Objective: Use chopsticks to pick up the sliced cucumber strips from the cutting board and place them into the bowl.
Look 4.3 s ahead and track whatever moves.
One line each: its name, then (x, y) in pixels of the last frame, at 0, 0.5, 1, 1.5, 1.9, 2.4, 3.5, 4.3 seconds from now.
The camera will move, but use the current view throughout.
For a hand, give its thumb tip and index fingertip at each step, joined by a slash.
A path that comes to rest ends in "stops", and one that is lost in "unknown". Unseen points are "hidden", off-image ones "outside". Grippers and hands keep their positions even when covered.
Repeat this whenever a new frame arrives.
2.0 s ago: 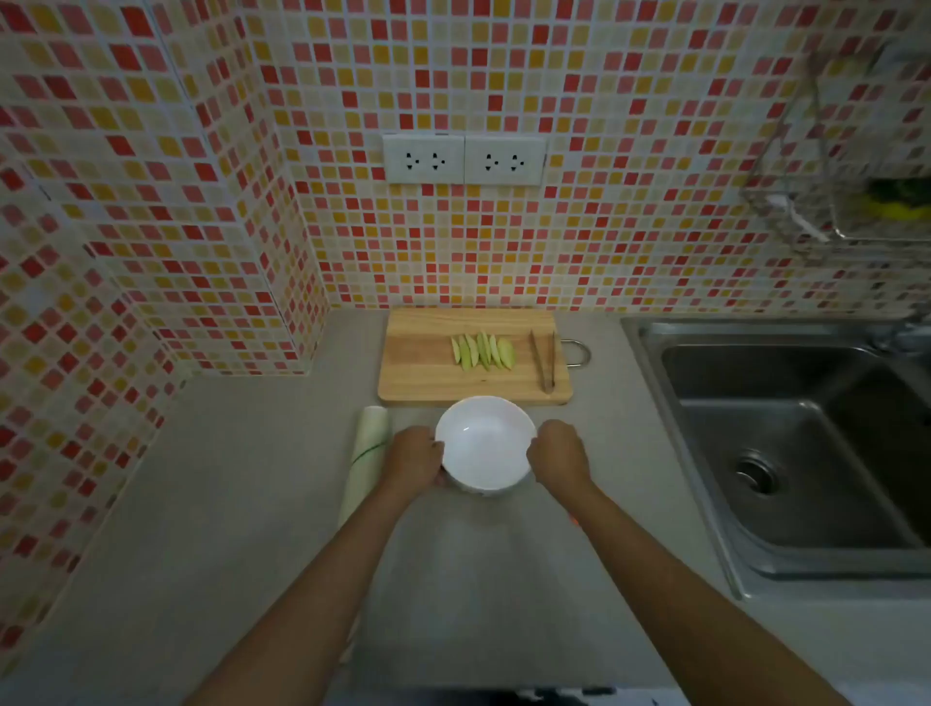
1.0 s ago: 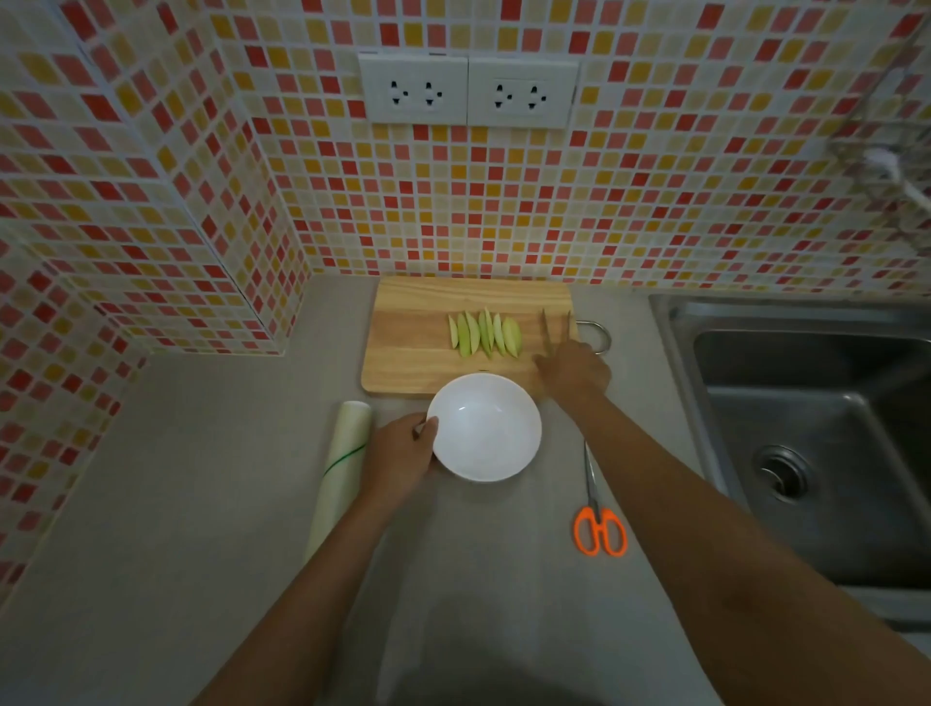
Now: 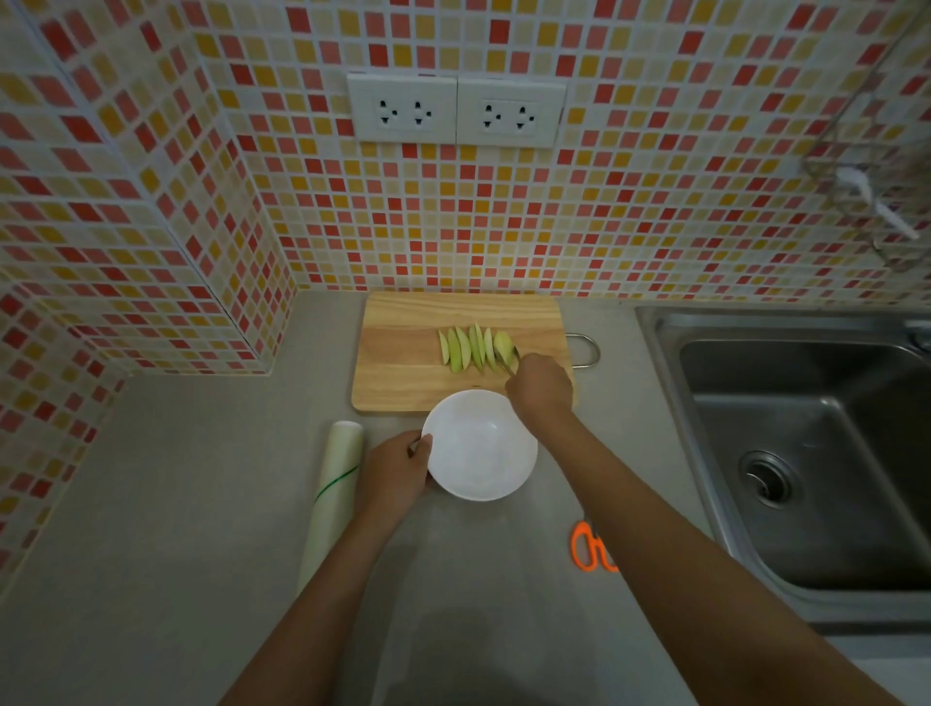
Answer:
small metal tongs: (512, 362) (517, 366) (504, 481) (502, 368) (512, 380) (510, 430) (509, 471) (473, 355)
wide cucumber strip: (503, 346) (507, 346) (483, 450) (482, 462) stops
cucumber strip: (489, 346) (489, 346) (489, 346) (489, 346) (494, 347) (495, 451) hidden hidden
cucumber strip pair: (477, 345) (477, 345) (477, 345) (477, 345) (477, 345) (477, 345) (488, 443) (489, 447)
right hand: (528, 380)/(523, 383) (532, 384)/(527, 395) (515, 495)/(521, 515) (518, 385)/(516, 388) (527, 399)/(541, 418) (522, 446)/(533, 449) (521, 487)/(532, 502) (489, 371)/(485, 374)

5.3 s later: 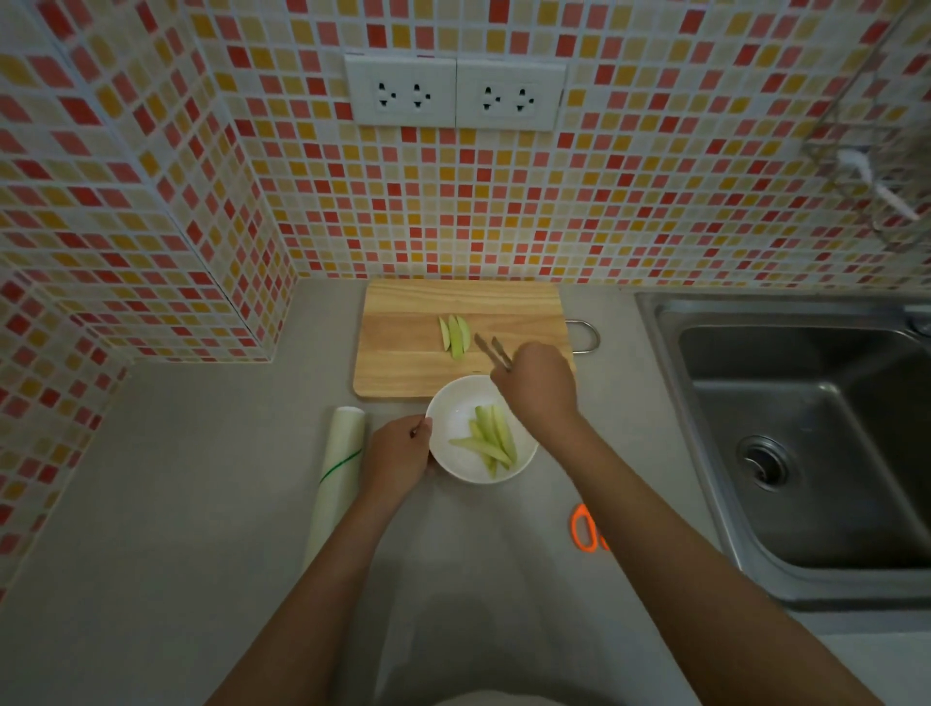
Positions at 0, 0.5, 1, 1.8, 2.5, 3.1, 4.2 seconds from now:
small metal tongs: (496, 354) (472, 338) (503, 446) (478, 344) (497, 391) (468, 337) (545, 324)
cucumber strip: (464, 335) (467, 331) (487, 424) (488, 430) hidden hidden hidden
cucumber strip: (455, 336) (455, 336) (455, 336) (468, 329) (490, 432) (490, 432) hidden
thin cucumber strip: (444, 333) (444, 333) (444, 333) (444, 333) (444, 333) (456, 327) (477, 446)
right hand: (503, 373)/(517, 387) (490, 357)/(483, 361) (513, 463)/(525, 482) (489, 360)/(488, 368) (505, 409)/(524, 426) (485, 354)/(487, 369) (544, 339)/(562, 347)

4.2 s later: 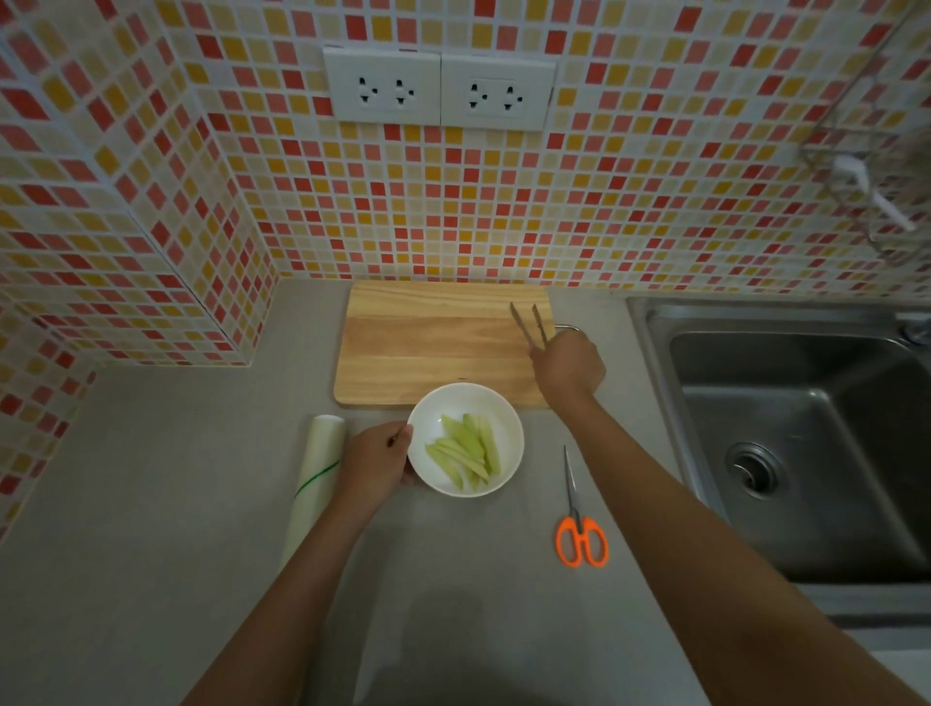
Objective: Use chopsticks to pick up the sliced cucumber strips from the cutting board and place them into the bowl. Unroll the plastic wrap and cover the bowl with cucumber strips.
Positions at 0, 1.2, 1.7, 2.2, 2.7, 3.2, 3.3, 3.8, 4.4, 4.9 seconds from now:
white bowl: (465, 440) (463, 482) (441, 598) (445, 702) stops
small metal tongs: (532, 330) (531, 365) stops
plastic wrap roll with green stripe: (304, 524) (304, 524) (304, 524) (304, 524) (316, 529) (414, 469) (430, 472) (447, 494) (433, 510) (428, 510)
thin cucumber strip: (460, 457) (460, 484) (450, 540) (448, 539) (448, 539) hidden hidden hidden hidden hidden
left hand: (404, 427)/(422, 446) (402, 449)/(407, 474) (388, 499)/(400, 523) (376, 492)/(386, 514) (320, 505)/(293, 519) (393, 423)/(401, 440) (405, 424)/(414, 438) (434, 454)/(442, 461) (419, 469)/(430, 482) (401, 458)/(415, 473)
right hand: (532, 346)/(550, 354) (523, 456)/(518, 496) (514, 511)/(508, 554) (511, 509)/(506, 548) (532, 501)/(523, 510) (425, 448)/(433, 439) (426, 452)/(430, 443) (453, 446)/(446, 449) (445, 415)/(452, 425) (491, 387)/(480, 401)

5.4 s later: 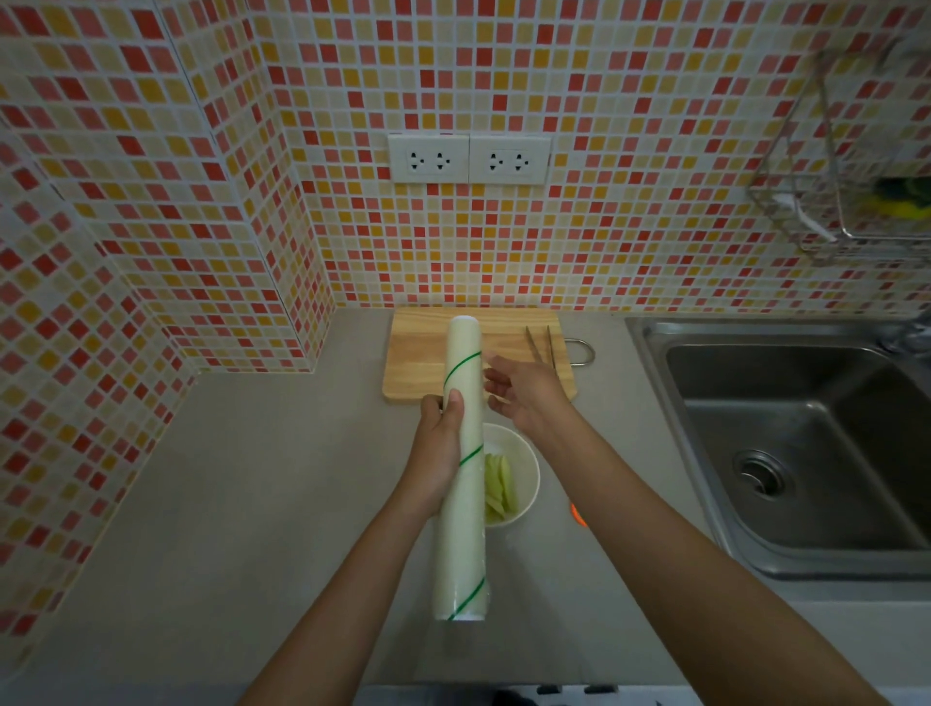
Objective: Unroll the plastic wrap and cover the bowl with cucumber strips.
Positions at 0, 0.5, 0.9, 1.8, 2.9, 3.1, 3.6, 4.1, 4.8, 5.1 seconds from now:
plastic wrap roll with green stripe: (463, 467) (463, 465) (468, 462) (470, 472) (462, 451) (460, 455) (460, 459) (456, 456) (459, 443) (459, 434)
left hand: (452, 387)/(458, 407) (454, 386)/(459, 408) (463, 386)/(464, 407) (464, 393)/(470, 414) (450, 376)/(455, 398) (444, 382)/(449, 404) (443, 385)/(450, 409) (438, 383)/(446, 407) (443, 372)/(450, 394) (446, 362)/(452, 387)
right hand: (479, 359)/(486, 367) (488, 383)/(488, 382) (490, 383)/(491, 393) (503, 356)/(492, 371) (473, 405)/(474, 412) (472, 415)/(471, 418) (498, 423)/(494, 422) (479, 410)/(479, 419) (477, 407)/(478, 439) (489, 415)/(485, 430)

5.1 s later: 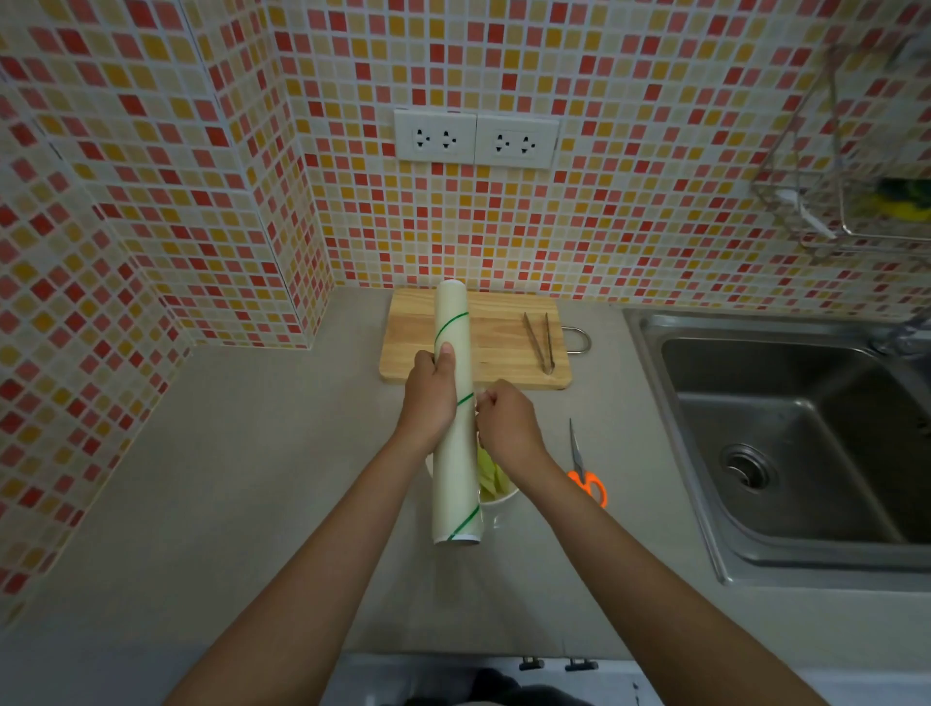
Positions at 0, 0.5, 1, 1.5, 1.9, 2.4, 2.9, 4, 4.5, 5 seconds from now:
plastic wrap roll with green stripe: (455, 410) (447, 395) (443, 382) (450, 395) (457, 406) (464, 417) (464, 425) (459, 419) stops
left hand: (444, 341)/(450, 366) (428, 327)/(435, 347) (423, 318)/(430, 342) (432, 331)/(441, 358) (443, 340)/(451, 367) (449, 349)/(457, 375) (451, 359)/(458, 387) (439, 355)/(451, 386) stops
right hand: (485, 394)/(481, 409) (469, 399)/(471, 426) (472, 447)/(471, 445) (475, 468)/(472, 472) (496, 485)/(486, 489) (479, 418)/(479, 432) (504, 431)/(497, 443) (498, 426)/(485, 455) (494, 435)/(493, 466) (483, 423)/(490, 462)

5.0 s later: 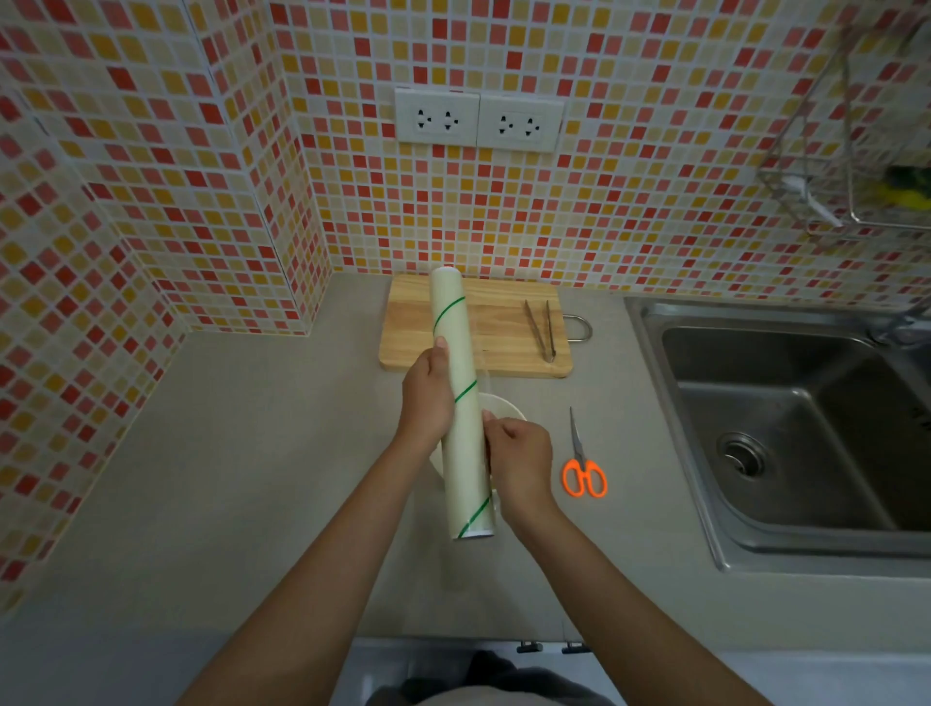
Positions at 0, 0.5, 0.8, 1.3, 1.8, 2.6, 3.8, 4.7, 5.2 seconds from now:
plastic wrap roll with green stripe: (460, 402) (465, 407) (448, 397) (443, 388) (445, 398) (454, 399) (463, 412) (456, 403) (464, 400)
left hand: (440, 336)/(456, 374) (466, 342)/(464, 372) (444, 333)/(445, 364) (436, 325)/(439, 355) (441, 334)/(444, 366) (451, 335)/(451, 369) (460, 348)/(457, 383) (450, 339)/(454, 372) (458, 331)/(473, 350)
right hand: (486, 411)/(493, 451) (500, 413)/(494, 443) (476, 436)/(479, 473) (475, 448)/(477, 439) (478, 453)/(474, 469) (471, 437)/(470, 437) (490, 429)/(483, 463) (499, 435)/(495, 466) (492, 440)/(506, 474)

